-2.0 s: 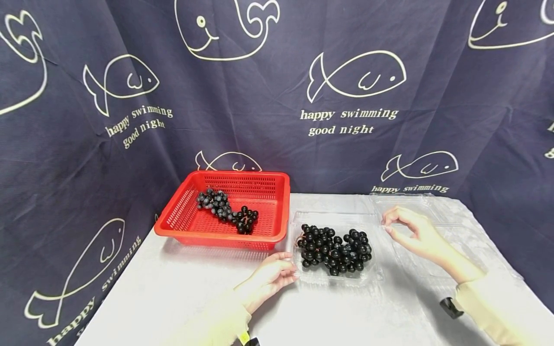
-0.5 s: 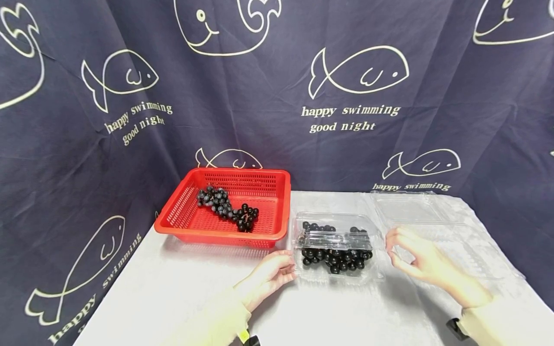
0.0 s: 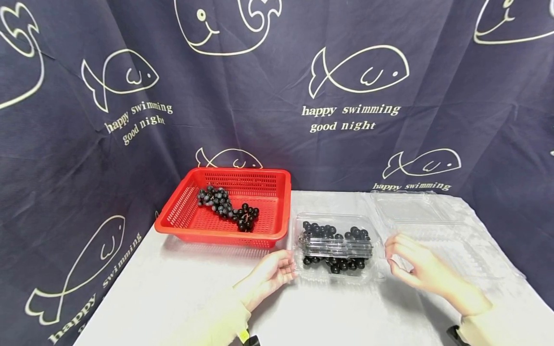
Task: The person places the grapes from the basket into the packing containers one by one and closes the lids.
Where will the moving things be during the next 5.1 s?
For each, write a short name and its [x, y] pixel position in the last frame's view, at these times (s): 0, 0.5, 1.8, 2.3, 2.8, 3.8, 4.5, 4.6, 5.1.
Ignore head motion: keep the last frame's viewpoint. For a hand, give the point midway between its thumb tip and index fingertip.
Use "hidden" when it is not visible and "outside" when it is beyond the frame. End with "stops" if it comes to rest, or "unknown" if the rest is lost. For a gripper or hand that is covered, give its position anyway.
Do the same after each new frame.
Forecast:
right hand: [396, 262] [393, 269] [389, 279] [392, 279] [398, 271] [390, 257] [386, 263] [386, 263] [386, 267]

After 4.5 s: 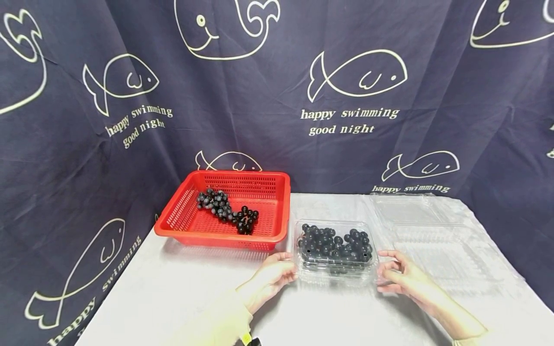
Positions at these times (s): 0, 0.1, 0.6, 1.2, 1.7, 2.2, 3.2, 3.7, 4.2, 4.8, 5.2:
left hand: [301, 265] [300, 265] [300, 265] [300, 269] [299, 268] [300, 268] [301, 269] [292, 265] [282, 254] [271, 241] [269, 242]
right hand: [385, 264] [385, 265] [385, 269] [383, 279] [384, 280] [385, 280] [385, 277] [387, 270] [383, 262] [359, 268] [346, 274]

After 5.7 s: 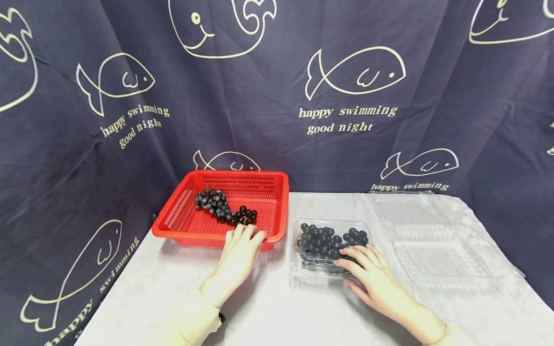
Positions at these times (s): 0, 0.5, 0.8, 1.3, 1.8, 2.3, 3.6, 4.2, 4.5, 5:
clear plastic clamshell container with black grapes: [332, 252] [333, 251] [333, 250] [332, 246] [330, 239] [330, 231] [329, 219] [327, 214] [327, 213] [326, 209]
right hand: [345, 272] [345, 270] [345, 268] [343, 262] [342, 254] [341, 245] [339, 230] [338, 225] [338, 221] [337, 217]

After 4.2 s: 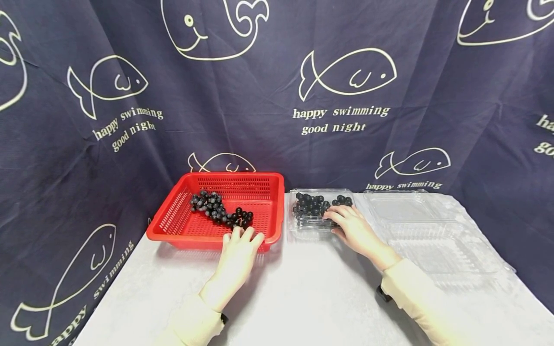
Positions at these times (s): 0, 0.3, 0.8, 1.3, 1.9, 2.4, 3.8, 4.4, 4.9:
right hand: [333, 224] [333, 221] [333, 217] [332, 213] [331, 212] [337, 211] [397, 202] [423, 204] [436, 210]

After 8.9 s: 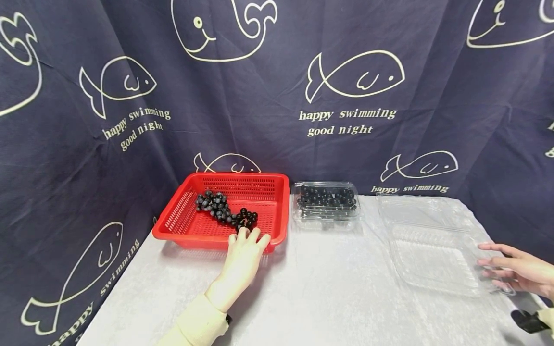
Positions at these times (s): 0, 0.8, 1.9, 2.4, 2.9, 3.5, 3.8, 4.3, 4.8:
empty clear plastic clamshell container: [432, 242] [429, 241] [425, 238] [421, 233] [414, 227] [405, 223] [399, 223] [387, 223] [375, 225]
left hand: [267, 245] [266, 246] [267, 245] [268, 245] [267, 245] [268, 243] [262, 229] [256, 203] [242, 187]
right hand: [493, 255] [490, 257] [489, 248] [489, 242] [480, 236] [472, 231] [465, 230] [452, 229] [437, 230]

